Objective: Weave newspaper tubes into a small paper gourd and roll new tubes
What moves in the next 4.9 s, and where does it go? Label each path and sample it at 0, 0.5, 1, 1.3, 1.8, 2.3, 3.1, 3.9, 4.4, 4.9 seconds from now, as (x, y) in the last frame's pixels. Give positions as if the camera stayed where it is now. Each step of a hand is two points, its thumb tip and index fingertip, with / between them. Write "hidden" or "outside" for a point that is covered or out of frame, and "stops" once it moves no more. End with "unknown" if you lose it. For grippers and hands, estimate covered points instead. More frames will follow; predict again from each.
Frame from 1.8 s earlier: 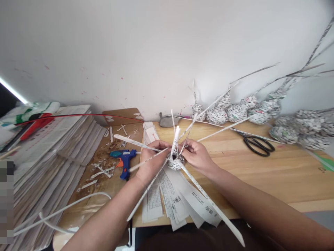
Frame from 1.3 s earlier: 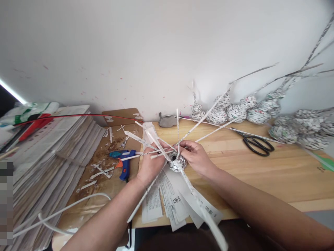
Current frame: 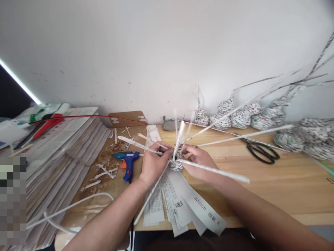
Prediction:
left hand: (173, 150)/(171, 149) (173, 150)/(171, 151) (174, 151)/(171, 149) (178, 152)/(175, 148) (179, 153)/(176, 152) (178, 151)/(176, 152) (176, 153)/(175, 153) (178, 155)/(177, 156) (179, 153)/(176, 153) (181, 155)/(178, 152)
right hand: (180, 159)/(176, 151) (182, 151)/(181, 153) (180, 158)/(178, 152) (181, 156)/(180, 154) (181, 154)/(180, 159) (182, 152)/(177, 152) (180, 157)/(178, 154) (186, 154)/(182, 157) (189, 155)/(182, 156) (184, 152)/(184, 154)

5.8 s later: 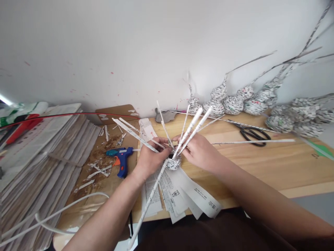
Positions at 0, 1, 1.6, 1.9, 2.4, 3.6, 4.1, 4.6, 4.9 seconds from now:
partly woven newspaper gourd with long tube spokes: (173, 160) (173, 160) (173, 158) (173, 157) (174, 157) (178, 165) (168, 146) (173, 147) (174, 149)
left hand: (172, 149)/(170, 146) (169, 150)/(173, 151) (171, 144)/(170, 148) (172, 143)/(170, 149) (174, 145)/(173, 144) (178, 156)/(181, 156) (159, 140)/(159, 142) (169, 143)/(167, 144) (170, 142)/(169, 144)
right hand: (181, 146)/(175, 147) (178, 149)/(175, 148) (178, 147)/(173, 146) (178, 146)/(174, 147) (177, 136)/(181, 137) (173, 146)/(172, 147) (183, 136)/(181, 137) (169, 150)/(171, 143) (172, 145)/(173, 143)

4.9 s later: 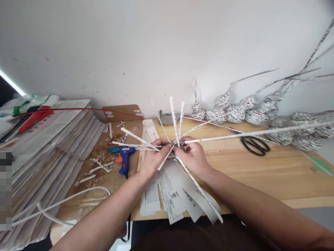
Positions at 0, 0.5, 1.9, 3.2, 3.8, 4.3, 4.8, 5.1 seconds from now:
left hand: (174, 144)/(171, 145) (176, 153)/(175, 144) (172, 145)/(167, 147) (174, 148)/(171, 149) (178, 151)/(173, 151) (174, 150)/(173, 151) (173, 148)/(171, 147) (172, 149)/(171, 146)
right hand: (175, 147)/(175, 145) (177, 143)/(179, 146) (174, 148)/(174, 147) (177, 146)/(177, 148) (180, 138)/(184, 136) (179, 140)/(180, 141) (180, 152)/(175, 146) (182, 149)/(180, 150)

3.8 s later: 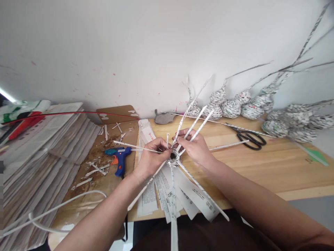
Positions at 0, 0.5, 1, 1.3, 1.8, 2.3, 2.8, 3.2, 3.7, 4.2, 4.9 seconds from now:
partly woven newspaper gourd with long tube spokes: (174, 155) (173, 155) (170, 154) (169, 155) (171, 157) (171, 157) (172, 157) (173, 156) (175, 158) (176, 160) (173, 163)
left hand: (173, 150)/(168, 150) (169, 149)/(168, 150) (168, 147)/(166, 146) (167, 148)/(166, 145) (168, 150)/(169, 145) (166, 150)/(169, 149) (171, 149)/(170, 145) (171, 146)/(166, 146) (175, 149)/(170, 146) (177, 156)/(173, 146) (173, 153)/(174, 151)
right hand: (175, 137)/(178, 134) (173, 139)/(175, 140) (175, 150)/(170, 145) (177, 147)/(175, 148) (181, 147)/(175, 150) (177, 147)/(173, 150) (178, 147)/(174, 148) (182, 148)/(175, 149) (177, 146)/(176, 148) (174, 149)/(172, 152) (183, 151)/(178, 152)

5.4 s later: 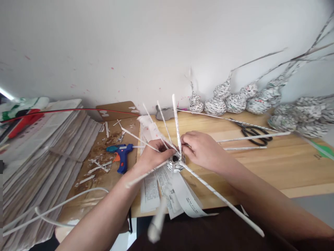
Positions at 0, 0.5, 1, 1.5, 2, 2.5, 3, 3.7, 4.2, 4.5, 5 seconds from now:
partly woven newspaper gourd with long tube spokes: (175, 161) (176, 162) (176, 161) (177, 160) (177, 157) (177, 156) (180, 156) (176, 153) (173, 151) stops
left hand: (177, 151)/(176, 150) (178, 150)/(171, 151) (179, 150)/(171, 150) (176, 146)/(172, 150) (175, 143)/(174, 144) (176, 147)/(173, 145) (178, 148)/(175, 146) (170, 144)/(173, 143) (169, 141)/(168, 141) (171, 141)/(167, 142) (172, 141)/(170, 143)
right hand: (183, 145)/(184, 149) (173, 155)/(170, 152) (176, 152)/(174, 152) (180, 145)/(177, 145) (178, 141)/(178, 140) (178, 141)/(179, 136) (179, 136)/(183, 126) (176, 146)/(176, 143) (175, 141)/(177, 147) (175, 141)/(174, 145) (173, 143)/(172, 144)

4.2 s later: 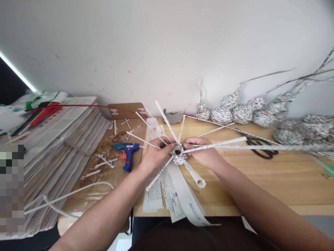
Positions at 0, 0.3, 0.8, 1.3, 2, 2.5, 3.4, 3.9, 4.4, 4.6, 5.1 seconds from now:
partly woven newspaper gourd with long tube spokes: (179, 154) (178, 154) (179, 155) (179, 156) (176, 152) (178, 155) (179, 156) (177, 160) stops
left hand: (177, 145)/(175, 144) (178, 145)/(173, 145) (179, 145)/(177, 146) (179, 145)/(177, 145) (172, 143)/(174, 137) (176, 144)/(174, 139) (174, 153)/(177, 138) (175, 149)/(176, 147) (178, 155)/(177, 145) (177, 154)/(176, 144) (176, 150)/(175, 143)
right hand: (182, 145)/(183, 151) (182, 145)/(180, 148) (180, 146)/(179, 147) (180, 145)/(180, 149) (182, 143)/(189, 143) (177, 145)/(177, 146) (179, 145)/(178, 147) (176, 149)/(176, 150) (177, 148)/(176, 149) (179, 147)/(179, 150) (180, 148)/(183, 151)

